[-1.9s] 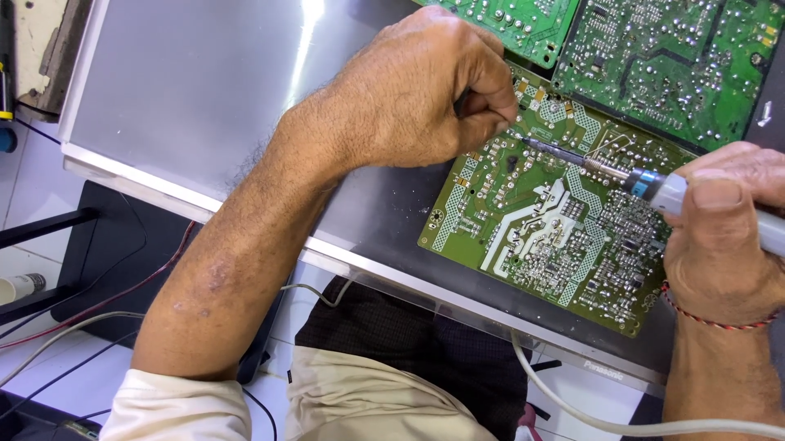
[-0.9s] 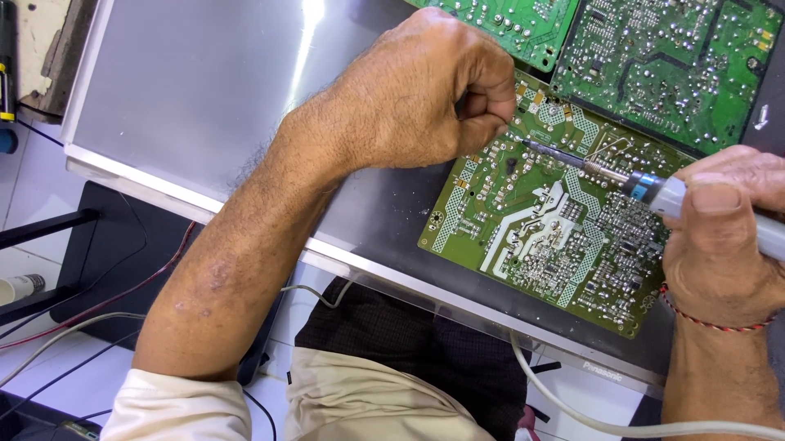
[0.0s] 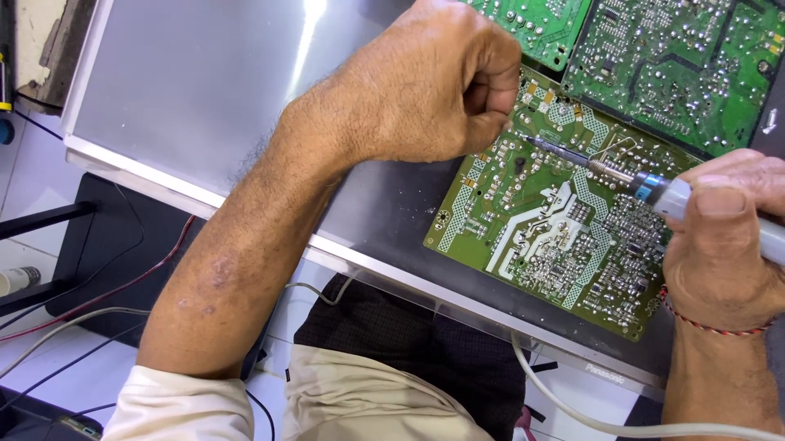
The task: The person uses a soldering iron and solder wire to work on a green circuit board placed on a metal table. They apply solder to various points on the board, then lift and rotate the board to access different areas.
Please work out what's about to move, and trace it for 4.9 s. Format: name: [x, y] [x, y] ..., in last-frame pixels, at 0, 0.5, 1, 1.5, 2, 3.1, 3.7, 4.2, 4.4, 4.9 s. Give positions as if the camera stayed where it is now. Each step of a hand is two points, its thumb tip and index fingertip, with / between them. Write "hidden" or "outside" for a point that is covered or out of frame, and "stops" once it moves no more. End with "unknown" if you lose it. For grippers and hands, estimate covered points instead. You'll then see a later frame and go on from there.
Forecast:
grey-handled soldering iron: [660, 194] [660, 192] [657, 192] [656, 193] [657, 192] [650, 191] [641, 190] stops
left hand: [478, 124]/[480, 131] [477, 115]/[474, 126] [476, 119]/[477, 130] [483, 119]/[477, 130] [482, 119]/[476, 130] [468, 120]/[476, 131] [461, 112]/[463, 120] [462, 120]/[467, 125] [465, 119]/[464, 121] [462, 115]/[462, 119]
right hand: [712, 193]/[698, 205] [716, 195]/[704, 202] [708, 195]/[706, 199] [708, 195]/[703, 199] [708, 197]/[706, 198] [702, 197]/[704, 198] [684, 197]/[707, 199] [681, 196]/[701, 200] [676, 199]/[691, 197] [682, 197]/[705, 199]

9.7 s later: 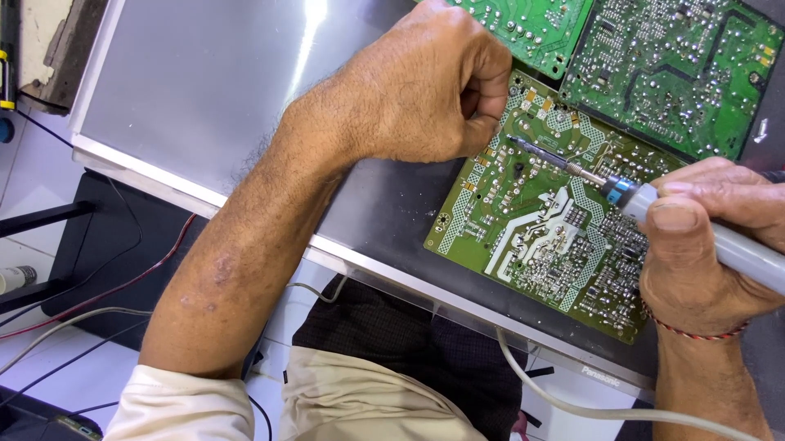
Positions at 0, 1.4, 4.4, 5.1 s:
grey-handled soldering iron: [632, 197] [638, 196] outside outside
left hand: [465, 124]/[469, 135] [467, 125]/[471, 129] outside [465, 283]/[443, 224]
right hand: [662, 203]/[686, 202] [678, 207]/[695, 209] outside outside

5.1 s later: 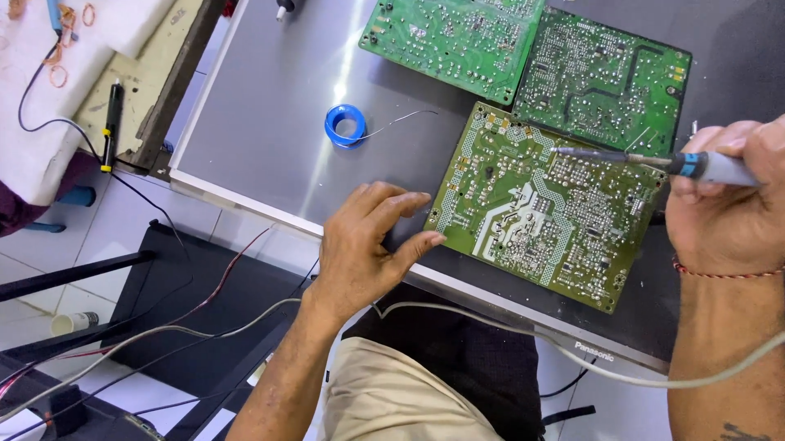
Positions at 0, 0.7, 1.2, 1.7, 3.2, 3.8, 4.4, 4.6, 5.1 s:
grey-handled soldering iron: [703, 167] [649, 173] [655, 167] [671, 153] [695, 145] [699, 145] [722, 133] [717, 134] [714, 135]
olive-green circuit board with white traces: [543, 206] [543, 206] [541, 205] [539, 208] [530, 247] [525, 245] [506, 234] [506, 237] [519, 194]
left hand: [444, 237]/[427, 199] [444, 244]/[435, 220] [459, 219]/[436, 178] [492, 233]/[444, 173] [473, 267]/[438, 239] [513, 189]/[495, 202] [449, 234]/[432, 242] [447, 259]/[431, 270] [472, 242]/[468, 252]
right hand: [748, 141]/[734, 159] [691, 160]/[680, 173] [695, 151]/[694, 176] [712, 132]/[726, 150] [744, 123]/[755, 146] [752, 120]/[754, 148] [772, 123]/[784, 139] [769, 121]/[778, 138] [758, 121]/[772, 138]

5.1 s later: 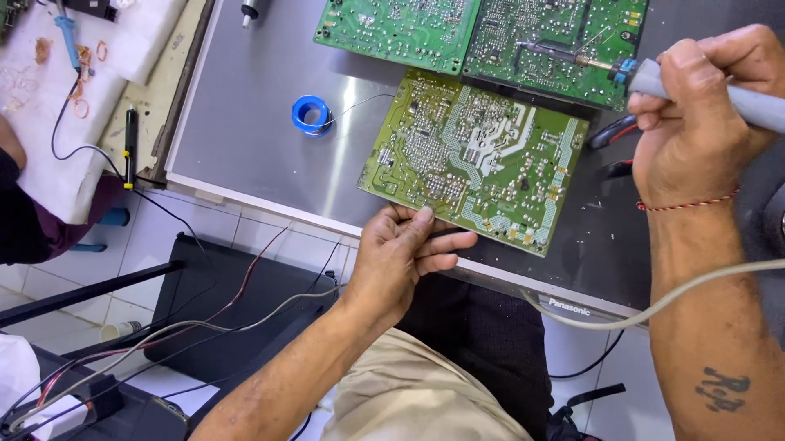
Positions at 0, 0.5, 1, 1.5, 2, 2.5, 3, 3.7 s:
grey-handled soldering iron: [640, 76] [628, 79] [642, 102] [644, 97] [681, 199] [653, 290] [691, 261] [638, 172]
olive-green circuit board with white traces: [475, 160] [487, 148] stops
blue spool of solder wire: [310, 115] [310, 115] [310, 115] [318, 105] [307, 114] [303, 111] [303, 115] [322, 151]
left hand: [427, 208]/[427, 219] [439, 204]/[463, 227] [297, 140]/[268, 104] [369, 130]/[353, 86] [340, 174]/[339, 152] [361, 149]/[350, 109] [324, 127]/[327, 112] [388, 195]/[377, 199]
right hand: [677, 55]/[695, 70] [668, 54]/[685, 67] [670, 86]/[673, 97] [672, 85]/[667, 88] [730, 192]/[719, 208] [704, 296]/[689, 300] [707, 307]/[720, 258] [672, 147]/[656, 154]

